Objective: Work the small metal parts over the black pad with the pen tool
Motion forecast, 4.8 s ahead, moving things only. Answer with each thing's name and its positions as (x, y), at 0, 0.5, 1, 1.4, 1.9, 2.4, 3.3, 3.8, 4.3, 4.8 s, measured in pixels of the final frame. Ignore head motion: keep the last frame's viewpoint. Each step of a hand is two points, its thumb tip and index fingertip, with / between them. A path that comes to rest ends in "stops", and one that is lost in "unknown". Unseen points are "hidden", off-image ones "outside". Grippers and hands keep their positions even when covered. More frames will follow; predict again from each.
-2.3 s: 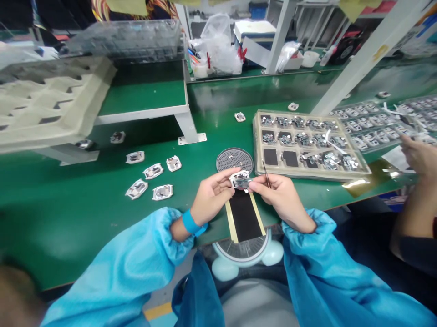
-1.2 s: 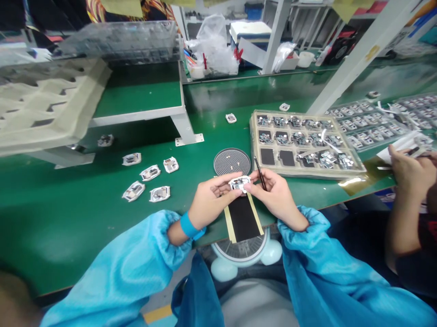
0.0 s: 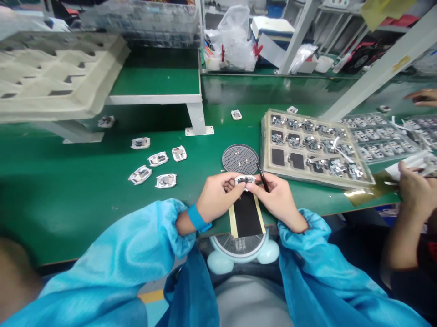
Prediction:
black pen-like tweezers: (262, 177) (262, 182) (257, 177) (266, 150) (315, 198) (374, 164) (313, 178) (280, 185) (278, 176) (279, 176)
small white and metal housing: (244, 182) (243, 184) (240, 179) (223, 164) (163, 124) stops
small white and metal housing: (236, 114) (236, 114) (236, 114) (236, 114) (236, 114) (235, 132) (233, 164) (236, 172) (244, 187) (246, 186)
left hand: (246, 185)/(248, 182) (244, 187)/(247, 184) (241, 183)/(243, 181) (218, 163)/(218, 166) unknown
right hand: (245, 187)/(250, 181) (252, 187)/(250, 185) (251, 180)/(248, 178) (263, 155)/(263, 160) (309, 188)/(300, 208) (359, 166)/(347, 162) (405, 147)/(388, 156) (272, 187)/(268, 187) (264, 179)/(265, 176) (267, 179)/(268, 178)

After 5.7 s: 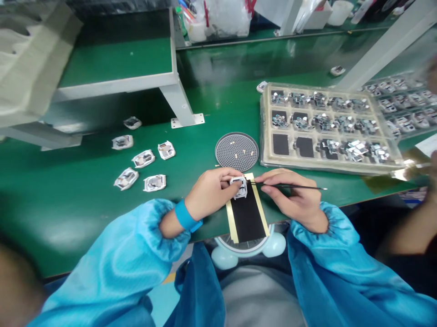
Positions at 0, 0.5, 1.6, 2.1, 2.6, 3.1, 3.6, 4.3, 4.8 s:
black pen-like tweezers: (288, 185) (286, 192) (314, 112) (349, 123) (278, 170) (279, 168) (277, 168) (270, 170) (281, 167)
small white and metal housing: (238, 187) (238, 186) (240, 187) (245, 190) (251, 178) (251, 174) (248, 176) (253, 181) (251, 184)
small circuit board: (301, 121) (301, 121) (300, 119) (314, 133) (248, 175) (247, 171) (246, 172) (249, 176) (247, 179)
left hand: (241, 185)/(244, 179) (239, 189)/(244, 178) (246, 182)/(240, 172) (249, 175)/(242, 175) (245, 183)/(247, 162) (249, 183)/(247, 159) (249, 183)/(247, 162) (252, 179)/(254, 170) (252, 180)/(245, 175)
right hand: (263, 191)/(263, 185) (262, 196)/(262, 190) (303, 118)/(305, 116) (319, 128)/(322, 129) (257, 177)/(258, 182) (258, 174)/(261, 178) (253, 176)/(257, 171) (251, 181)/(257, 178) (269, 175)/(265, 177)

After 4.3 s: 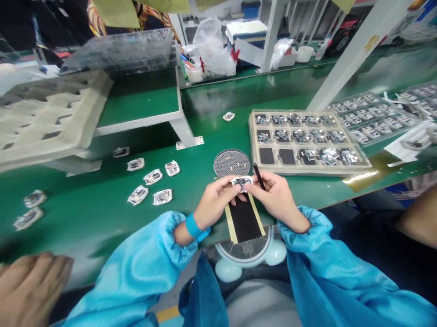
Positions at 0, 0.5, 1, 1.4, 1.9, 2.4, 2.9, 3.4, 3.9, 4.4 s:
black pen-like tweezers: (259, 177) (266, 173) (270, 182) (270, 181) (269, 180) (267, 181) (267, 178) (260, 180) (263, 181) (258, 182)
left hand: (243, 184)/(246, 178) (243, 186)/(239, 183) (243, 184)/(240, 184) (243, 184)/(239, 183) (244, 185)/(240, 184) (245, 187)/(242, 185) (244, 187)/(241, 184) (245, 191)/(242, 187) (247, 193)/(246, 191) (247, 191)/(241, 191)
right hand: (244, 187)/(249, 185) (257, 180)/(255, 183) (266, 183)/(256, 184) (267, 181)/(257, 183) (266, 179)/(257, 182) (261, 180)/(256, 185) (251, 182)/(250, 178) (244, 188)/(245, 183) stops

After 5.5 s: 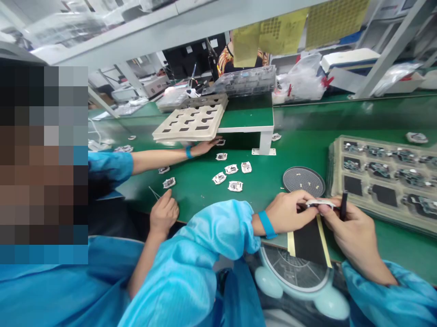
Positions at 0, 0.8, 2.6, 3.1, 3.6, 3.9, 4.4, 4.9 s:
black pen-like tweezers: (343, 206) (342, 203) (365, 217) (382, 244) (381, 226) (381, 222) (369, 220) (361, 219)
small white and metal housing: (320, 203) (325, 200) (281, 174) (264, 158) (250, 144) (243, 137) stops
small white and metal housing: (276, 137) (276, 137) hidden hidden hidden (292, 181) (306, 194) (301, 201)
small circuit board: (320, 203) (311, 201) (274, 175) hidden hidden hidden hidden hidden
left hand: (319, 211)/(318, 206) (314, 204)/(314, 202) (272, 172)/(272, 169) (255, 135)/(250, 130) unknown
right hand: (319, 205)/(319, 204) (323, 200)/(319, 194) (353, 199)/(340, 212) (380, 223)/(356, 240) (358, 225)/(352, 219) (359, 221)/(354, 219) (346, 219)/(351, 216) (332, 216)/(333, 211)

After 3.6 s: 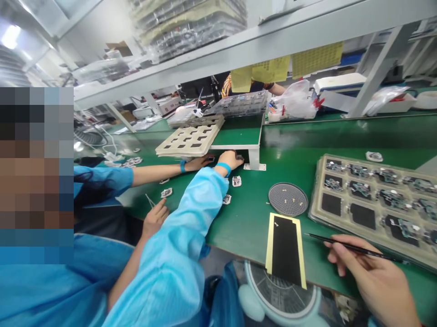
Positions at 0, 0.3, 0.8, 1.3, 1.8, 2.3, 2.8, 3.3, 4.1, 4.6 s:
black pen-like tweezers: (355, 248) (355, 244) (342, 241) (330, 239) (320, 230) (323, 231) (326, 223) (332, 226) (329, 237) (326, 238)
small white and metal housing: (234, 165) (228, 157) stops
small white and metal housing: hidden (272, 197) (282, 211) (280, 218) (279, 220) (279, 223) (280, 223) stops
right hand: (333, 246)/(331, 240) (334, 242)/(332, 240) (319, 238)/(329, 236) (305, 234)/(306, 229) (298, 229)/(299, 226) (305, 234)/(313, 234) (304, 221)/(308, 220) (310, 223)/(315, 223) (307, 234)/(308, 231) (304, 233)/(303, 229)

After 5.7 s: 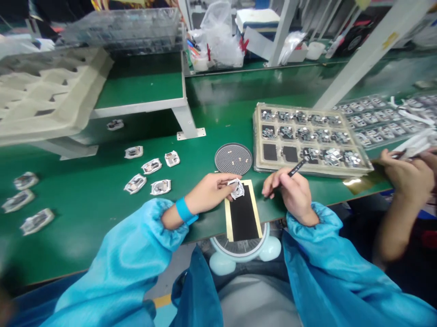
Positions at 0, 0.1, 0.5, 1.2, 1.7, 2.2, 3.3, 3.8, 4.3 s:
black pen-like tweezers: (288, 175) (310, 165) (296, 123) (298, 124) (257, 174) (256, 172) stops
small white and metal housing: (236, 189) (236, 188) (232, 183) (232, 184) (237, 176) stops
small circuit board: (286, 133) (286, 133) (287, 133) (286, 130) (238, 178) stops
left hand: (239, 187)/(243, 179) (239, 186)/(243, 178) (241, 187)/(237, 175) (237, 171)/(239, 176) (234, 181)/(239, 164) (237, 185)/(242, 165) (242, 189)/(243, 168) (242, 186)/(244, 167) (243, 186)/(241, 166)
right hand: (282, 175)/(277, 185) (304, 158)/(294, 173) (287, 131)/(291, 131) (283, 132)/(283, 128) (245, 183)/(247, 188) (244, 182)/(247, 186) (244, 182)/(253, 188) (244, 180)/(254, 189) (243, 181)/(247, 173)

